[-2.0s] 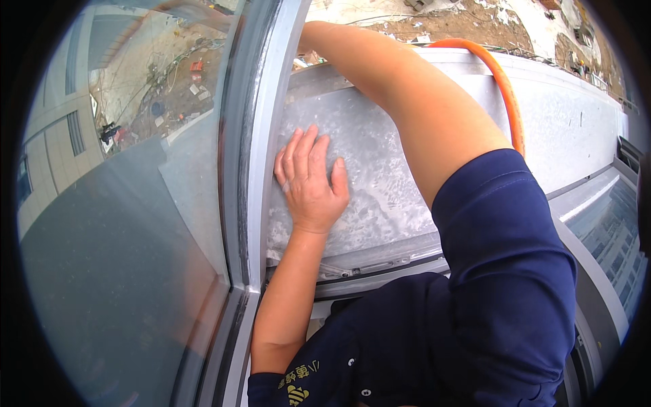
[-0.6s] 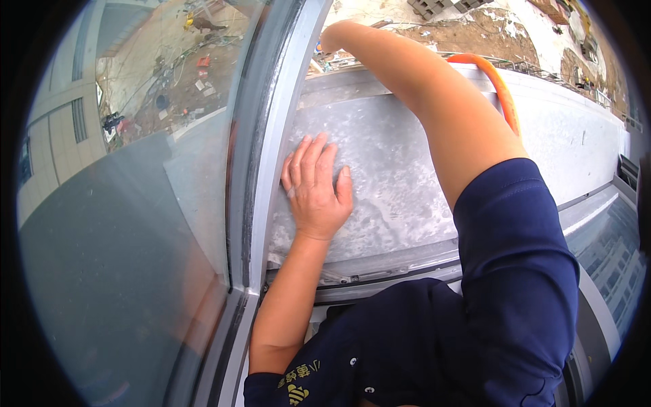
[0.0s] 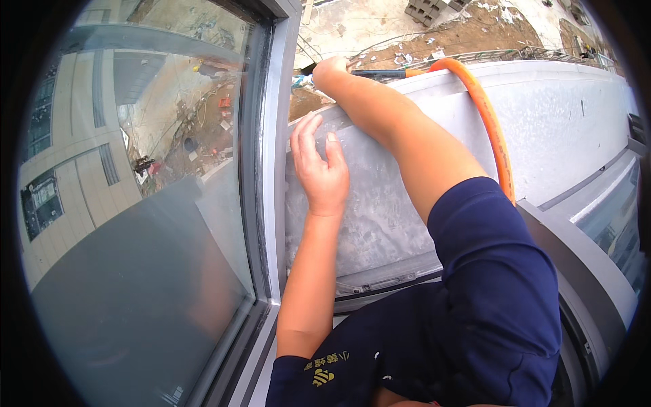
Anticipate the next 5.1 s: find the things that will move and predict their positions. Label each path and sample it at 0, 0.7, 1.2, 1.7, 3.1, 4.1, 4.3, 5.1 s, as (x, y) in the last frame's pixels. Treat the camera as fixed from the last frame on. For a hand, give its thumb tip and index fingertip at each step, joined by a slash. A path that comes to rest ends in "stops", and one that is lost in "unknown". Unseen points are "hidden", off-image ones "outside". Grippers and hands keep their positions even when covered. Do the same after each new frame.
orange hose with black-taped end: (464, 74) (464, 74) (464, 74) (464, 74) (464, 74) (455, 62) (452, 64) (476, 60)
left hand: (328, 136)/(318, 119) (354, 61)/(352, 62) (337, 59)/(338, 58) (323, 56)/(320, 58) (312, 83)/(305, 86) (301, 98)/(298, 102) (308, 101)/(301, 105) (310, 102)/(300, 105)
right hand: (322, 86)/(325, 82) (321, 92)/(316, 91) (310, 99)/(306, 97) (317, 83)/(314, 81) (296, 81)/(298, 87) (363, 63)/(366, 55) (365, 79)/(369, 71) (370, 68)/(372, 67)

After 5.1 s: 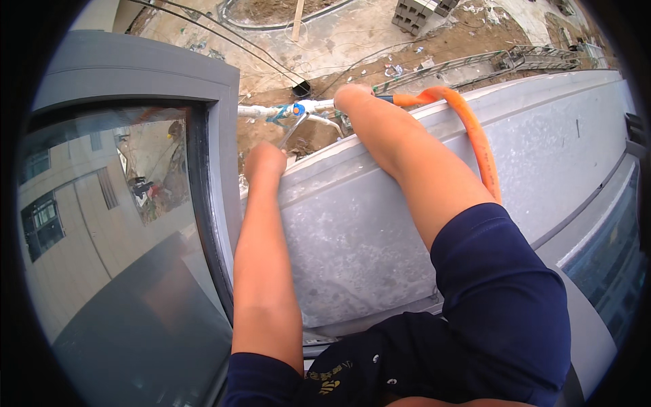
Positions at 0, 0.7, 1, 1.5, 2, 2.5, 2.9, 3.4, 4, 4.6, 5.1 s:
silver adjustable wrench: (290, 132) (289, 131) (291, 129) (290, 131) (286, 130) (285, 135) (289, 130) (291, 130) (295, 128) (296, 139) (307, 139)
orange hose with black-taped end: (454, 99) (454, 100) (455, 97) (455, 95) (450, 99) (448, 95) (446, 88) (443, 86) (446, 94) (451, 94) (451, 94)
left hand: (280, 153)/(272, 156) (288, 146)/(275, 154) (290, 145)/(273, 152) (292, 147)/(276, 157) (276, 147)/(274, 152) (285, 147)/(270, 155) (293, 143)/(274, 156) (294, 143)/(279, 162) (297, 152)/(296, 156) (303, 150)/(304, 152) (318, 131)/(317, 126)
right hand: (344, 105)/(347, 102) (342, 113)/(347, 108) (345, 113)/(348, 105) (345, 111)/(347, 102) (337, 108)/(338, 103) (341, 110)/(342, 106) (342, 102)/(341, 96) (340, 100)/(340, 93) (335, 98)/(338, 92) (287, 139)/(293, 145) (292, 124)/(291, 128)

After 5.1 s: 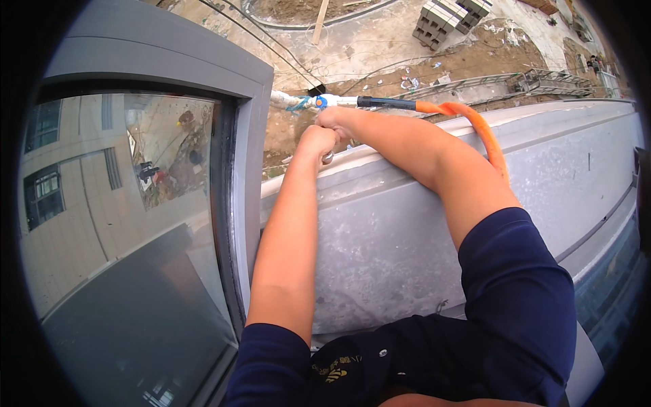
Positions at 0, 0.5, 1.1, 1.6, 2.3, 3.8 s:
silver adjustable wrench: (325, 146) (330, 131) (349, 134) (335, 125) (368, 90) (379, 194)
left hand: (338, 140)/(337, 134) (286, 93)/(277, 101) (272, 90)/(269, 95) (273, 85)/(269, 90) (276, 83)/(272, 87) (329, 130)/(317, 119)
right hand: (311, 129)/(310, 133) (314, 120)/(311, 124) (323, 129)/(330, 128) (326, 127)/(341, 127) (339, 117)/(354, 107) (369, 191)/(384, 190)

